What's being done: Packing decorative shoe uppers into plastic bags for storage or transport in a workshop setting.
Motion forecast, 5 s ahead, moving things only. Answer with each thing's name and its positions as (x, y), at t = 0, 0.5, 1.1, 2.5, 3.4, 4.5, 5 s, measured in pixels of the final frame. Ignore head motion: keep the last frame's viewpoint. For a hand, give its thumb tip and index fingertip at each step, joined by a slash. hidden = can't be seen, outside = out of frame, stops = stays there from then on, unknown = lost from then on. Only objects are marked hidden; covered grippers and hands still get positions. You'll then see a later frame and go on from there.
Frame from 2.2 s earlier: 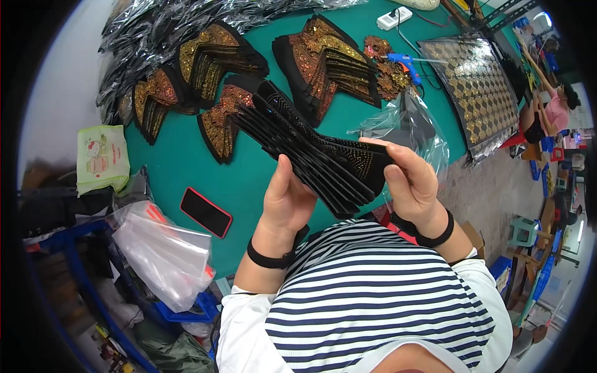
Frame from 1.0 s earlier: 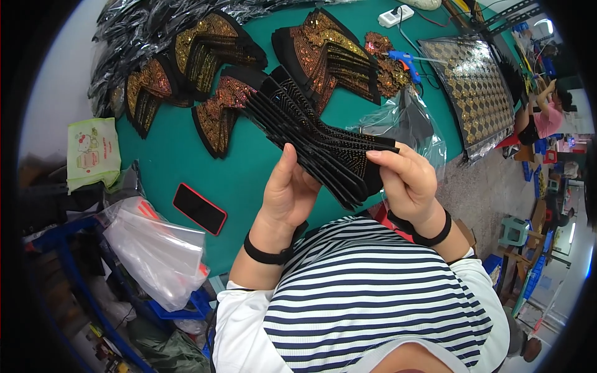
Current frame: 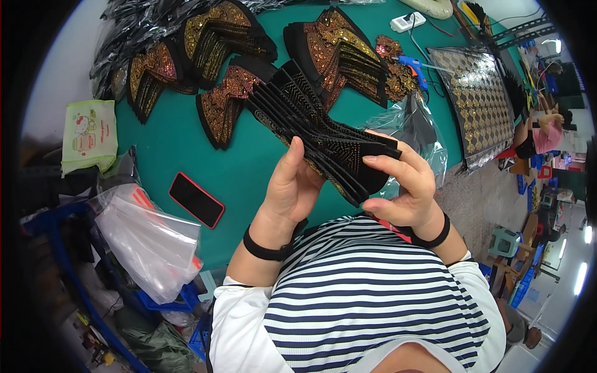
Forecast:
stack of black and gold rhinestone shoe uppers: (322, 137) (311, 135) (204, 170) (221, 158) (224, 153) (355, 163) (394, 180)
left hand: (290, 135)/(327, 125) (279, 137)/(316, 126) (189, 179)/(203, 159) (208, 170)/(226, 152) (218, 166)/(235, 144) (364, 206)/(365, 178) (380, 205)/(380, 186)
right hand: (361, 205)/(369, 158) (361, 173)/(360, 147) (251, 134)/(241, 106) (252, 111)/(236, 76) (256, 146)/(246, 136) (369, 197)/(382, 146) (415, 208)/(420, 152)

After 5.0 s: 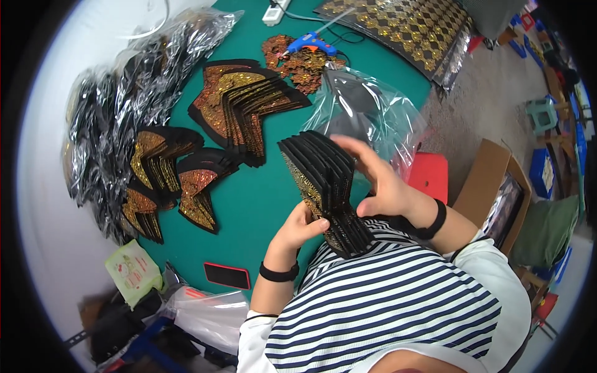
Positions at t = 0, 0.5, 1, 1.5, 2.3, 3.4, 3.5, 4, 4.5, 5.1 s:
stack of black and gold rhinestone shoe uppers: (326, 191) (320, 176) (323, 121) (325, 111) (460, 190) (429, 175) (429, 174) (414, 169) (437, 158) (435, 188)
clear plastic bag with dark shoe uppers: (366, 117) (366, 117) (366, 117) (366, 117) (353, 134) (361, 131) (361, 130) (348, 127) (359, 121) (364, 123)
left hand: (331, 220)/(334, 193) (341, 214)/(334, 189) (353, 159)/(329, 145) (359, 147)/(331, 141) (404, 177)/(411, 162) (407, 175)/(418, 163) (408, 176)/(419, 164) (406, 163)/(407, 155) (382, 151)/(392, 130) (402, 148)/(412, 120)
right hand: (349, 215)/(334, 145) (335, 191)/(330, 119) (361, 177)/(349, 135) (353, 149)/(348, 117) (461, 201)/(463, 185) (439, 184)/(424, 167) (438, 183)/(424, 167) (424, 178)/(411, 165) (441, 168)/(435, 154) (442, 193)/(437, 170)

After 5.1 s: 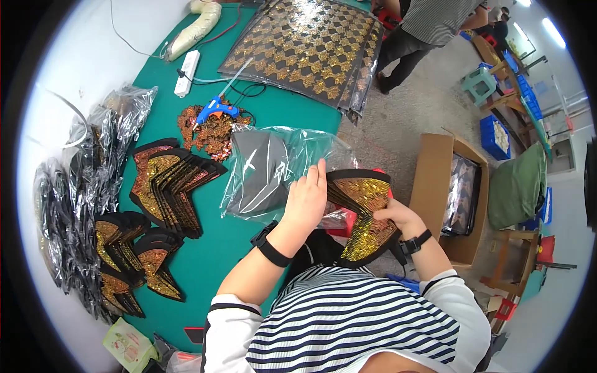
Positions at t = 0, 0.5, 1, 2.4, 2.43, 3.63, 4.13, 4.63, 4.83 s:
stack of black and gold rhinestone shoe uppers: (366, 213) (348, 185) (342, 182) (329, 173) (328, 174) (316, 180) (326, 198) (295, 167) (298, 170)
clear plastic bag with dark shoe uppers: (280, 173) (273, 173) (275, 175) (279, 177) (278, 177) (280, 179) (263, 173) (264, 174) (272, 172)
left hand: (317, 190)/(318, 161) (315, 205)/(309, 186) (334, 217)/(313, 214) (312, 223)/(309, 229) (314, 224)/(311, 229) (335, 225)/(332, 222) (332, 136)/(324, 131) (347, 158)/(345, 149) (330, 200)/(303, 187)
right hand: (373, 217)/(365, 194) (354, 181)/(344, 172) (352, 174)/(337, 172) (330, 173)/(324, 167) (330, 173)/(324, 167) (320, 179)/(318, 174) (322, 184)/(317, 175) (312, 179)/(303, 174) (300, 176)/(294, 173)

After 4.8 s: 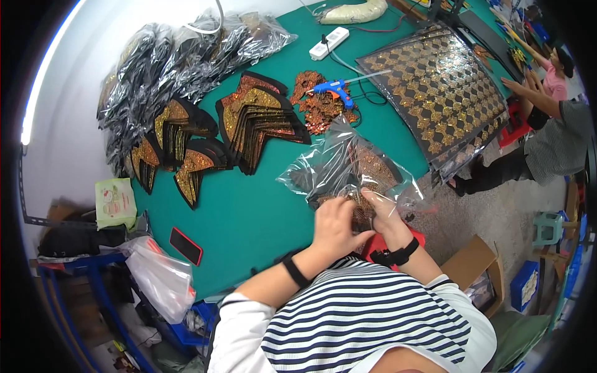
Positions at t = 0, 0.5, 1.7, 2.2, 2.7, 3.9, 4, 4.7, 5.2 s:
stack of black and gold rhinestone shoe uppers: (366, 186) (370, 197) (386, 195) (378, 196) (369, 208) (357, 179) (356, 177) (336, 165) (331, 164)
left hand: (372, 229)/(360, 204) (340, 223)/(332, 222) (363, 161)/(354, 158) (375, 160)/(368, 145) (408, 167)/(408, 165) (334, 211)/(339, 221) (334, 211)/(338, 223) (358, 229)/(358, 245) (350, 228)/(350, 243)
right hand: (364, 193)/(361, 186) (376, 198)/(374, 189) (394, 203)/(388, 188) (377, 200)/(376, 189) (371, 195)/(370, 184) (361, 175)/(357, 174) (361, 176)/(359, 176) (343, 158)/(337, 163) (336, 157)/(338, 168)

